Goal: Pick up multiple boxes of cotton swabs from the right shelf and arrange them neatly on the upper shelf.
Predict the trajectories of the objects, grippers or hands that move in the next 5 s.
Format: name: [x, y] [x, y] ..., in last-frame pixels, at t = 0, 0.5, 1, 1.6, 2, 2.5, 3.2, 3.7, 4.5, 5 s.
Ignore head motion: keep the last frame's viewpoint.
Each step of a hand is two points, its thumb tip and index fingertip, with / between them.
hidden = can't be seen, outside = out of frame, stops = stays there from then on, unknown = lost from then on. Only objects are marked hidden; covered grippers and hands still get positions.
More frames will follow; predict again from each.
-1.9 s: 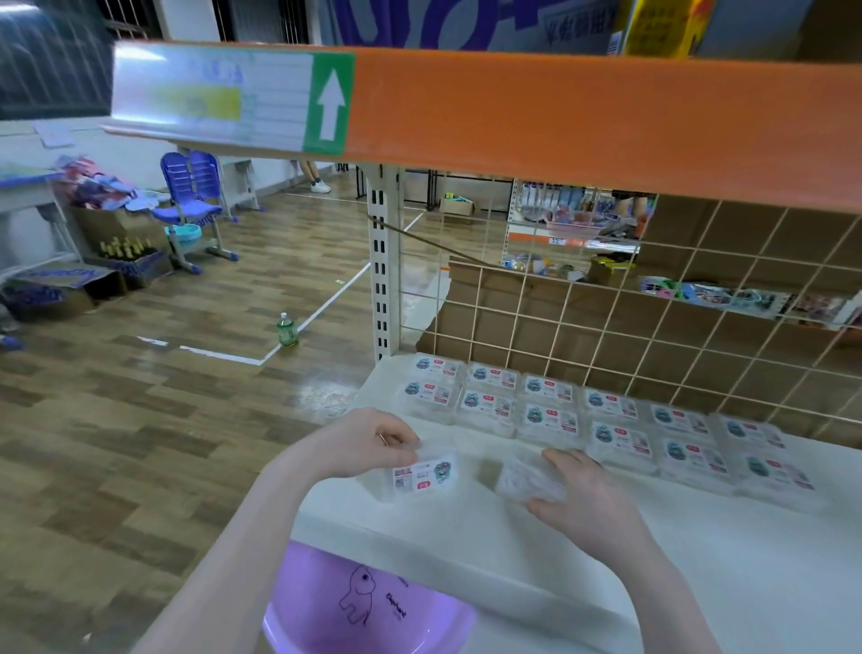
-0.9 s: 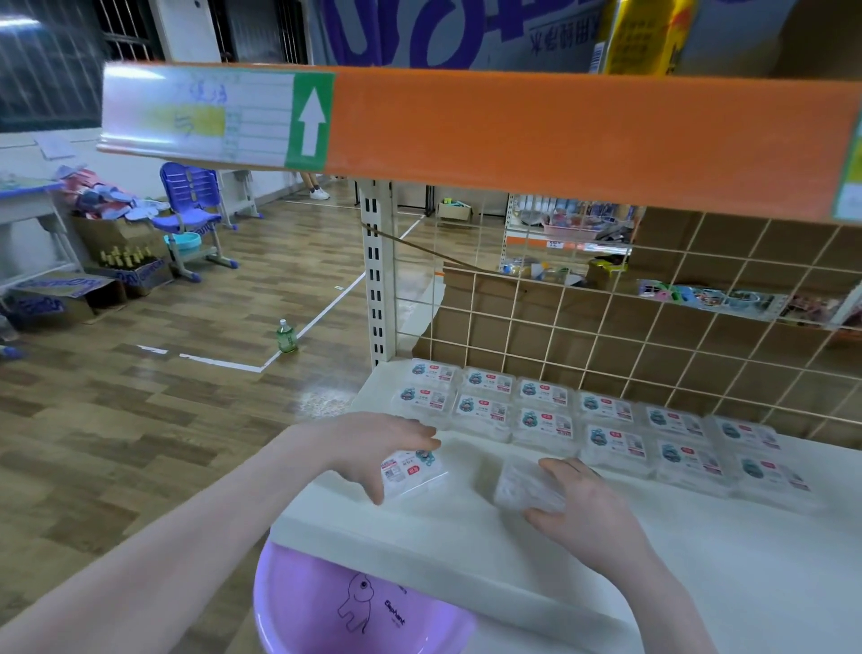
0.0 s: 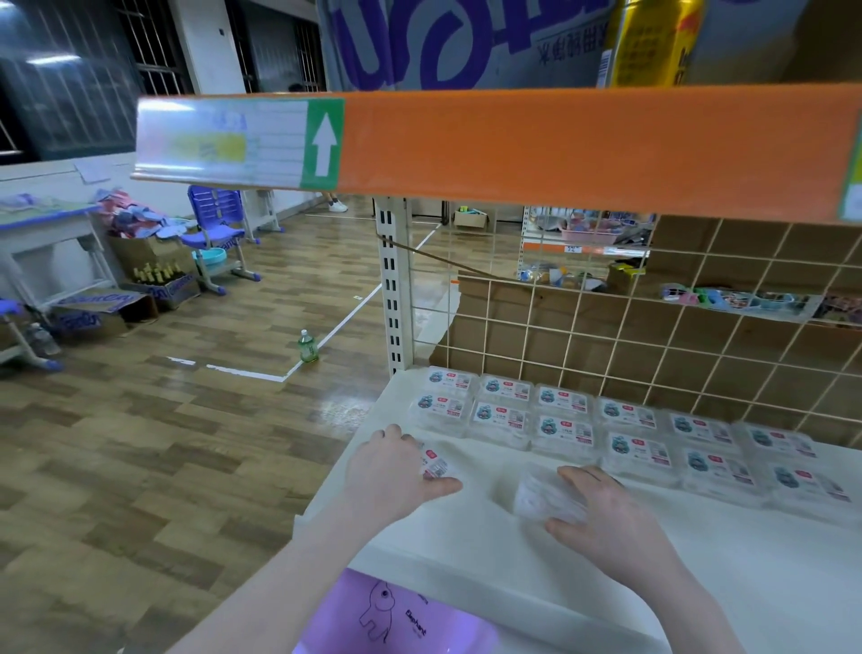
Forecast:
clear rectangular swab box: [420, 463] [428, 462] [435, 443] stops
clear rectangular swab box: [550, 499] [548, 499] [547, 498] [545, 500] [522, 482] [533, 474] [544, 502] [498, 467] [489, 452] [490, 458]
left hand: [458, 476]/[411, 446] [449, 483]/[434, 423] [465, 454]/[434, 415] [430, 478]/[390, 425] [417, 491]/[386, 445] [411, 501]/[383, 460] [414, 493]/[387, 453] [412, 494]/[384, 455] [411, 494]/[389, 460] [452, 522]/[435, 464]
right hand: [540, 509]/[551, 456] [543, 509]/[550, 458] [541, 507]/[550, 453] [524, 506]/[533, 444] [499, 489]/[506, 441] [517, 479]/[534, 432] [541, 524]/[537, 466] [506, 480]/[493, 446] [506, 474]/[504, 444] [619, 578]/[641, 551]

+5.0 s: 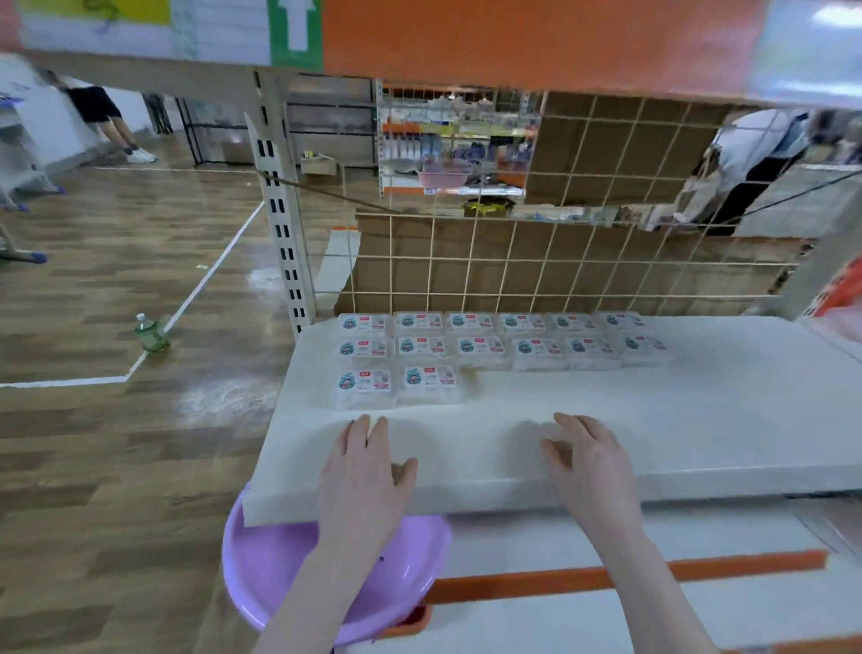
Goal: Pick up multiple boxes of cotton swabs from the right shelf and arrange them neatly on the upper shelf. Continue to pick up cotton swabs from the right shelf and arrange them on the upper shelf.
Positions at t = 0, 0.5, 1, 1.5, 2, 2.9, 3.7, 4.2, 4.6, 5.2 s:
left hand: [411, 445]/[381, 401] [661, 471]/[620, 413] outside outside outside outside outside outside outside outside
right hand: [548, 445]/[559, 420] [838, 533]/[854, 513] outside outside outside outside outside outside outside outside

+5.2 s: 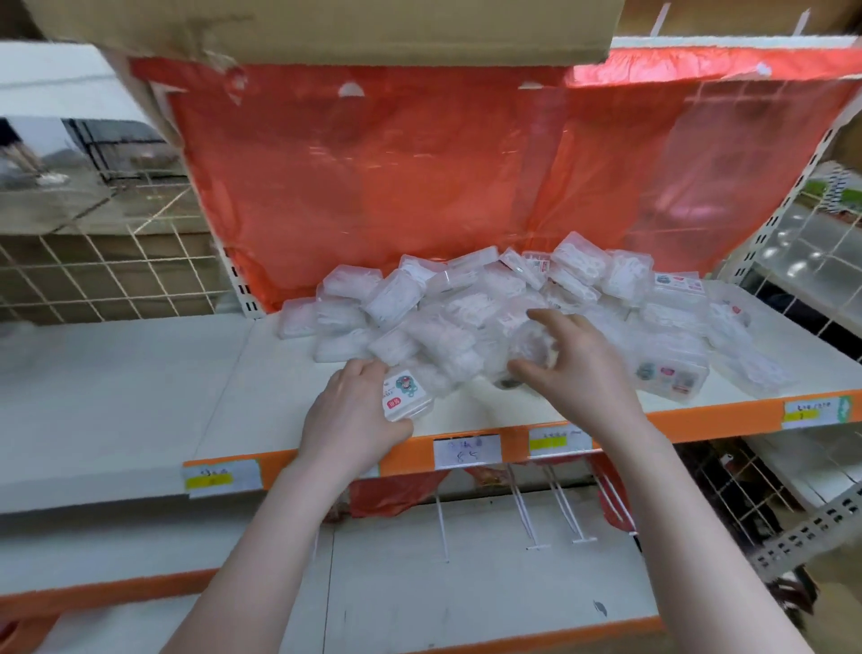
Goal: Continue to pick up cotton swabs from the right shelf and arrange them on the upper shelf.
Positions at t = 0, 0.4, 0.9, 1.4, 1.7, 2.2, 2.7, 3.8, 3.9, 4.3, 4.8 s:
clear rectangular swab box: [399, 398] [162, 436] outside outside outside outside outside outside outside outside outside
clear round swab jar: [523, 353] [289, 382] [76, 406] [79, 335] [85, 331] [87, 327] [64, 328] stops
left hand: [406, 414]/[392, 371] [153, 461]/[143, 423] outside outside outside outside outside outside outside outside outside
right hand: [511, 362]/[525, 305] [272, 391]/[293, 331] [52, 415]/[81, 353] [61, 333]/[85, 305] [71, 325]/[92, 312] [72, 320]/[87, 312] [46, 320]/[67, 313] outside outside outside outside

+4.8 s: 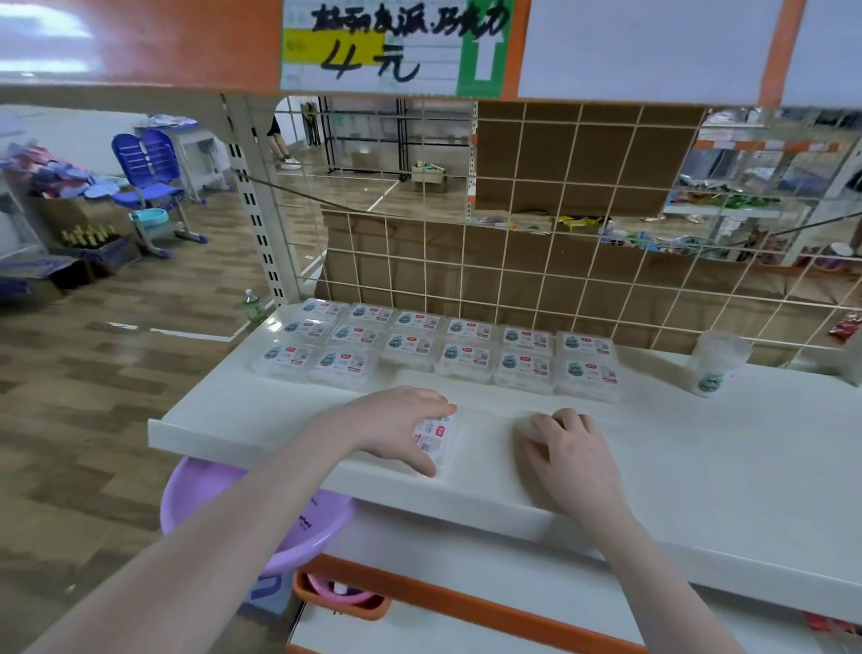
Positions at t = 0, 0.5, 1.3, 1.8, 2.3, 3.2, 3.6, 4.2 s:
clear rectangular swab box: [431, 437] [432, 423] [405, 379] [404, 374] [402, 374] hidden hidden hidden
left hand: [437, 465]/[456, 398] [452, 433]/[436, 385] [426, 385]/[400, 366] [421, 380]/[395, 370] [422, 389]/[396, 379] outside outside outside
right hand: [527, 435]/[532, 420] [527, 436]/[531, 419] [526, 436]/[532, 420] [530, 437]/[534, 421] [561, 455]/[565, 440] outside outside outside

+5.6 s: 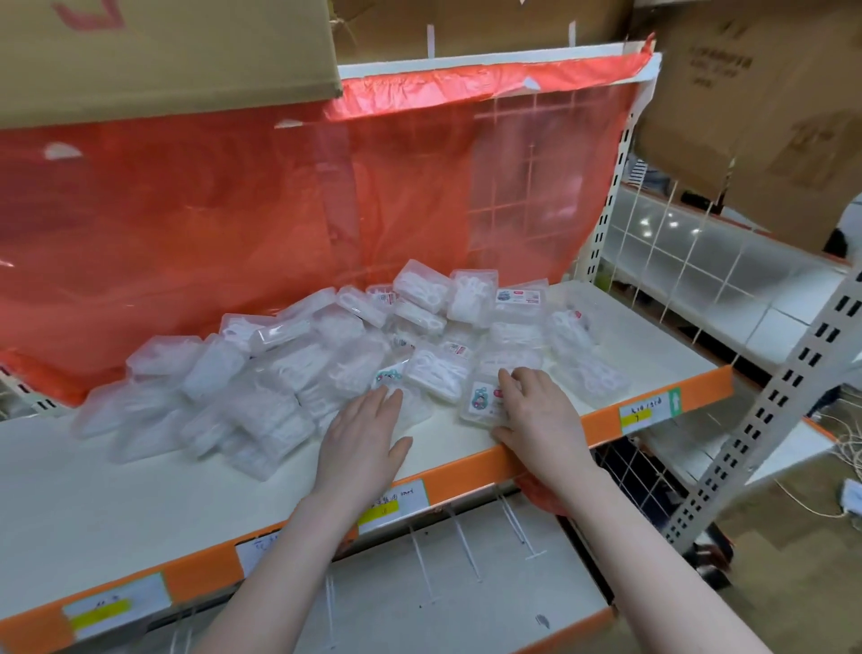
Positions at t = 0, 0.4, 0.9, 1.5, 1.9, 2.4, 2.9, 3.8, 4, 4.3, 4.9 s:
clear rectangular swab box: [493, 399] [491, 399] [484, 418] [478, 428] [491, 429] [487, 455] [317, 552] outside outside outside outside
clear rectangular swab box: [404, 409] [403, 408] [395, 411] [396, 413] [385, 419] [371, 463] [124, 620] outside outside outside outside
left hand: [410, 425]/[399, 377] [399, 430]/[403, 382] [402, 425]/[384, 383] [406, 426]/[386, 386] [394, 441]/[377, 400] [385, 492]/[359, 421] outside/[96, 577] outside outside outside outside
right hand: [501, 422]/[498, 373] [496, 425]/[500, 386] [480, 434]/[493, 395] [474, 437]/[493, 424] [483, 437]/[503, 410] [499, 464]/[499, 435] [299, 570]/[328, 528] outside outside outside outside

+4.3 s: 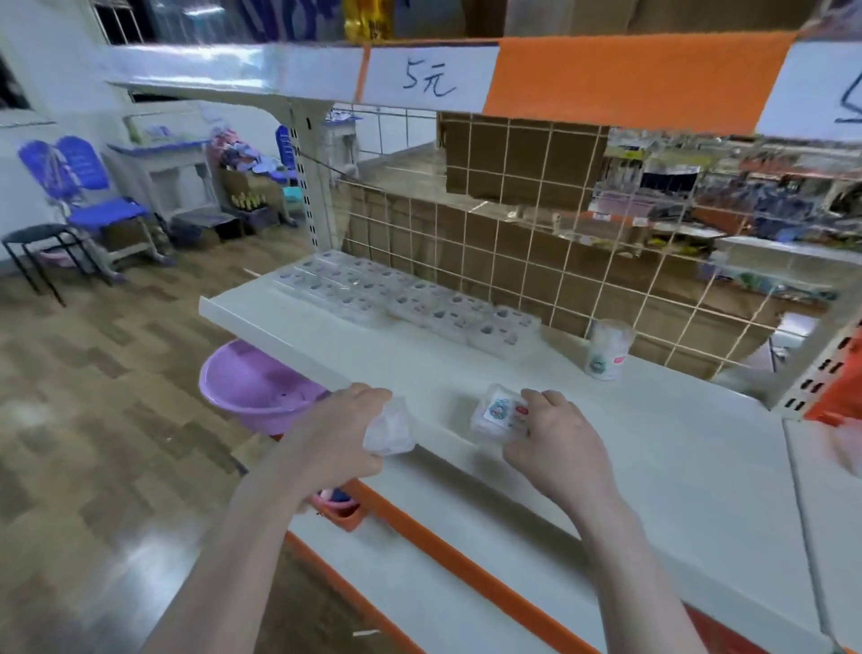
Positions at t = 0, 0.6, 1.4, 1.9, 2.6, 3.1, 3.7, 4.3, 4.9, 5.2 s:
clear rectangular swab box: [505, 415] [418, 328] [396, 320] stops
clear rectangular swab box: [385, 427] [322, 335] [306, 324] [307, 323] [348, 336] [399, 364] [424, 364] [428, 359] [420, 366] [427, 366]
left hand: [377, 450]/[393, 379] [312, 349]/[339, 302] [296, 333]/[327, 297] [297, 332]/[327, 297] [339, 345]/[372, 309] [388, 372]/[424, 340] [416, 367]/[424, 367] [430, 363]/[449, 332] [398, 371]/[451, 348] [417, 383]/[446, 343]
right hand: [519, 434]/[519, 399] [416, 343]/[430, 317] [392, 326]/[400, 298] [390, 325]/[400, 295] [453, 361]/[469, 350] [496, 389]/[505, 386] [499, 390]/[511, 380] stops

